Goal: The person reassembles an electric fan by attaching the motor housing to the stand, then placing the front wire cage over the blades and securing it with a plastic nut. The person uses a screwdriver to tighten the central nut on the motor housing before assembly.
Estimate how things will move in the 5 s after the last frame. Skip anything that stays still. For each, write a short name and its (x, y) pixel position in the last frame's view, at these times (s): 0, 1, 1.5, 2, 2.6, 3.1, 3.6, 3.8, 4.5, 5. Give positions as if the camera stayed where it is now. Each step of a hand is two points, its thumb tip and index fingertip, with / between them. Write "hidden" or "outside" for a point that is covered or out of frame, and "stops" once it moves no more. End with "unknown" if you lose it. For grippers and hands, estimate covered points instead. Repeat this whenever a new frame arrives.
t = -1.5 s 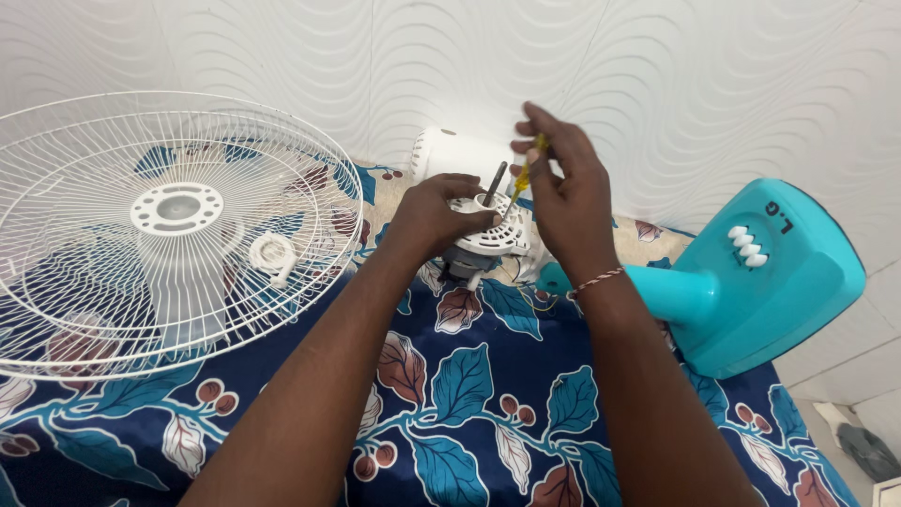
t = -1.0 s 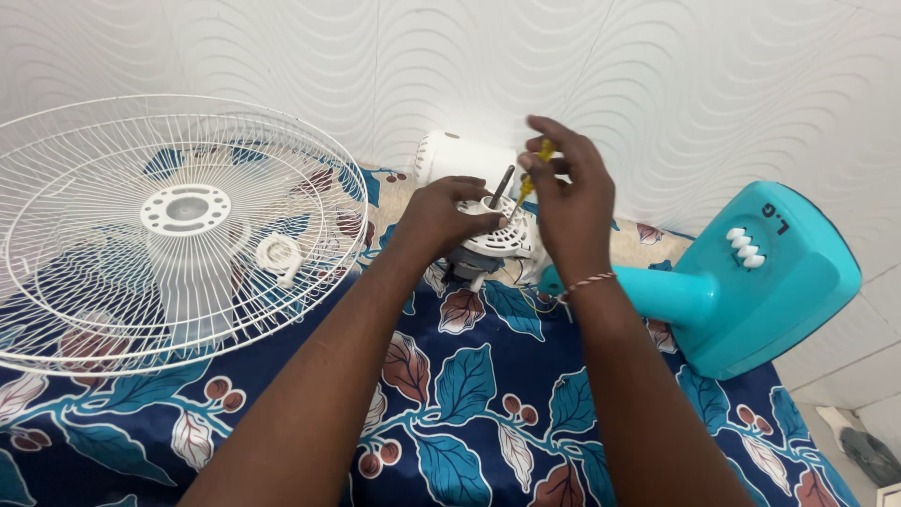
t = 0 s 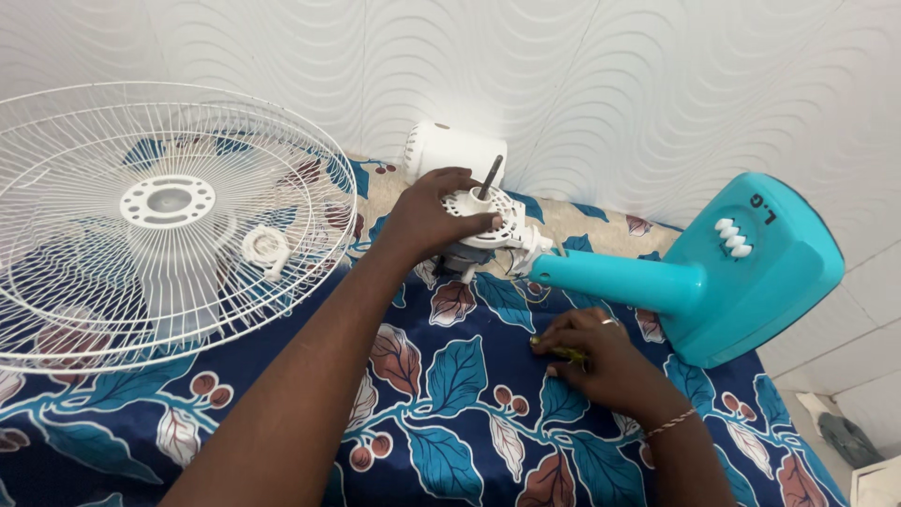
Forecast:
teal fan stand with motor: (645, 283) (609, 283) (588, 276) (583, 277) (578, 279) (578, 282) (575, 281) (573, 280) (571, 281) (642, 284)
left hand: (494, 228)/(473, 190) (494, 247)/(459, 194) (491, 256)/(462, 194) (492, 256)/(460, 200) (493, 255)/(459, 203) (496, 254)/(457, 202) (495, 252)/(457, 198) (495, 251)/(455, 197) (489, 232)/(458, 190) (483, 215)/(461, 184)
right hand: (550, 377)/(538, 356) (565, 173)/(571, 165) (469, 185)/(470, 180) (462, 206)/(462, 203) (460, 209)/(456, 208) (463, 212)/(459, 210) (462, 206)/(460, 210) (457, 208)/(463, 210) (459, 194)/(462, 198) (471, 203)/(482, 192)

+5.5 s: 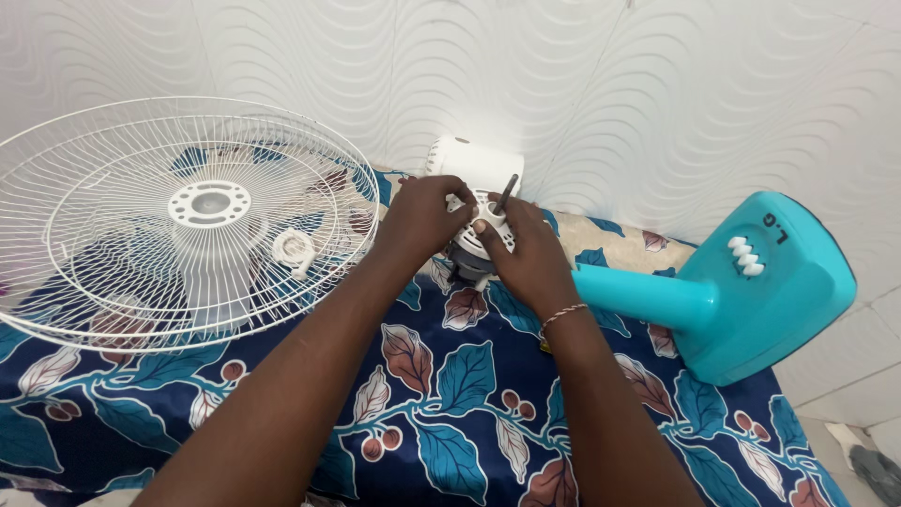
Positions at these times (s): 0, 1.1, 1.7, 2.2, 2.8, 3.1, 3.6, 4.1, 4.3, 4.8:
yellow screwdriver: (545, 345) (545, 345) (545, 345) (566, 359) (566, 134) (489, 159) (497, 161) (494, 158) (492, 158) (478, 158)
teal fan stand with motor: (656, 297) (659, 301) (660, 301) (661, 303) (676, 309) (650, 298) stops
left hand: (476, 210)/(468, 204) (475, 212)/(465, 206) (476, 205)/(466, 197) (477, 206)/(463, 197) (485, 228)/(470, 206) stops
right hand: (477, 225)/(490, 201) (471, 230)/(489, 202) (509, 229)/(535, 198) (560, 358)/(562, 340) (597, 124)/(617, 83) (505, 147)/(512, 112) (517, 147)/(529, 117) (509, 148)/(521, 115) (508, 147)/(518, 114) (486, 149)/(497, 114)

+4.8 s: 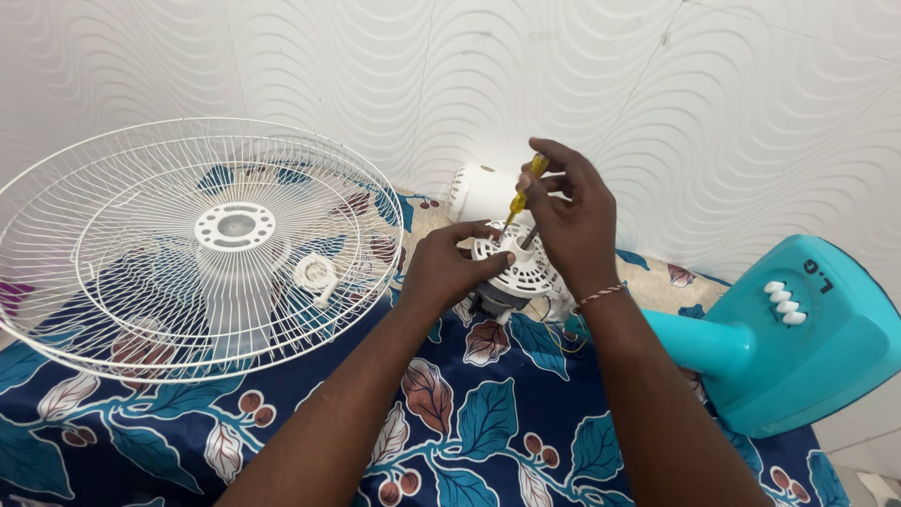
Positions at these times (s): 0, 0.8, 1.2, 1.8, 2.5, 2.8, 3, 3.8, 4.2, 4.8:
yellow screwdriver: (522, 196) (521, 200) (529, 203) (516, 203) (519, 202) (520, 200) (523, 205) (519, 200) (544, 197) (544, 376)
right hand: (522, 180)/(534, 146) (507, 183)/(519, 138) (523, 176)/(537, 133) (512, 177)/(515, 141) (518, 179)/(522, 140) (517, 177)/(525, 134) (511, 184)/(525, 148) (520, 180)/(524, 138) (550, 178)/(566, 142) (579, 388)/(582, 377)

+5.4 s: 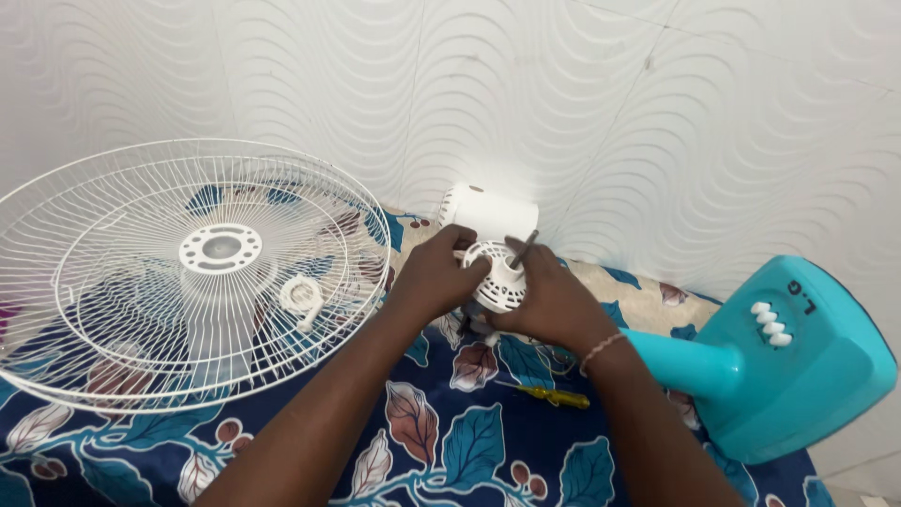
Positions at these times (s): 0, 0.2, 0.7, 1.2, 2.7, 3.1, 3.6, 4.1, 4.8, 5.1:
teal fan stand with motor: (679, 363) (674, 360) (679, 347) (716, 362) (709, 357) (719, 347) (722, 348) (711, 353) (685, 347) (681, 346)
white cylindrical motor housing: (490, 214) (490, 214) (502, 210) (480, 219) (478, 311) (478, 311) (483, 312) (492, 315) (486, 287) (482, 286)
left hand: (488, 262)/(470, 237) (497, 202)/(486, 184) (480, 256)/(500, 174) (497, 261)/(447, 211) (505, 338)/(485, 245) (494, 336)/(482, 247) (492, 334)/(486, 246) (524, 324)/(503, 234) (516, 312)/(486, 229) (523, 315)/(496, 224)
right hand: (480, 323)/(508, 236) (485, 313)/(510, 247) (511, 302)/(538, 227) (546, 281)/(569, 205) (535, 293)/(545, 215) (541, 292)/(549, 213) (542, 301)/(543, 215) (528, 307)/(528, 224) (504, 288)/(515, 224) (510, 287)/(521, 219)

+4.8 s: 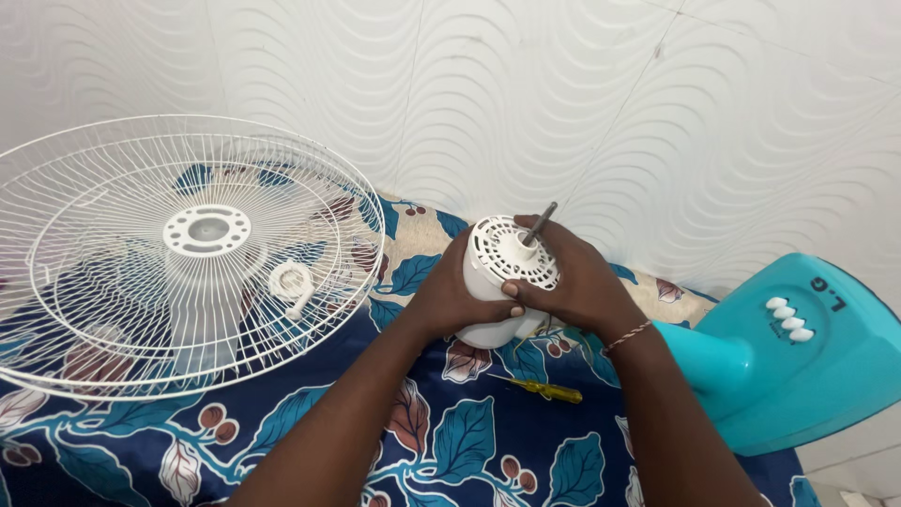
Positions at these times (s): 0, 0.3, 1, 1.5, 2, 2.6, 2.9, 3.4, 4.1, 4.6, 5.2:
teal fan stand with motor: (693, 358) (688, 357) (679, 353) (686, 357) (685, 359) (704, 359) (711, 369) (708, 366) (705, 360) (702, 361) (719, 356)
white cylindrical motor housing: (500, 290) (501, 292) (502, 299) (487, 300) (488, 308) (495, 302) (498, 313) (503, 313) (501, 311) (503, 317) (505, 308)
left hand: (518, 313)/(489, 225) (525, 317)/(500, 221) (525, 324)/(496, 230) (466, 231)/(498, 225) (477, 230)/(498, 218) (471, 223)/(499, 213) (483, 234)/(507, 224) (488, 229)/(513, 224) (482, 230)/(509, 224) (475, 234)/(503, 223) (471, 283)/(507, 260)
right hand: (507, 289)/(521, 222) (513, 288)/(527, 218) (505, 295)/(521, 222) (489, 304)/(518, 216) (480, 301)/(524, 208) (590, 338)/(603, 330) (603, 348)/(623, 329) (574, 330)/(600, 300) (576, 332)/(626, 293) (567, 343)/(614, 310) (575, 341)/(611, 317)

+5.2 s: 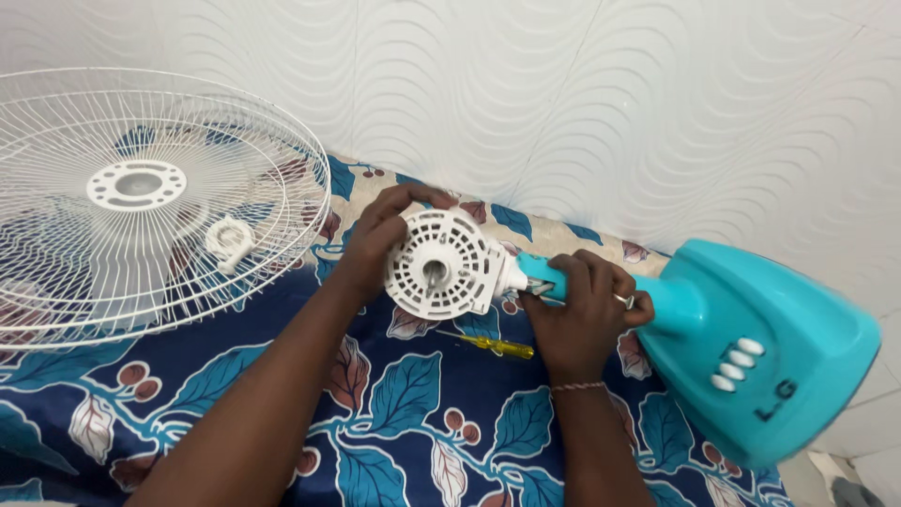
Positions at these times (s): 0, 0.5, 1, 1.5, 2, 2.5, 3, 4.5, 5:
teal fan stand with motor: (652, 300) (635, 303) (634, 298) (635, 293) (630, 292) stops
white cylindrical motor housing: (442, 258) (447, 247) (423, 238) (422, 233) (422, 233) (421, 237) (418, 233) stops
left hand: (406, 231)/(444, 209) (399, 279)/(437, 229) (485, 273)/(499, 248) (512, 296)/(508, 263) (499, 275)/(496, 271) (497, 286)/(495, 282) (504, 320)/(504, 299) (497, 250)/(493, 251) (520, 255)/(511, 245)
right hand: (521, 294)/(553, 268) (519, 290)/(534, 266) (527, 310)/(523, 290) (525, 301)/(520, 289) (545, 311)/(535, 328) (524, 323)/(534, 321) (486, 317)/(504, 299) (496, 304)/(512, 293) (497, 306)/(504, 299)

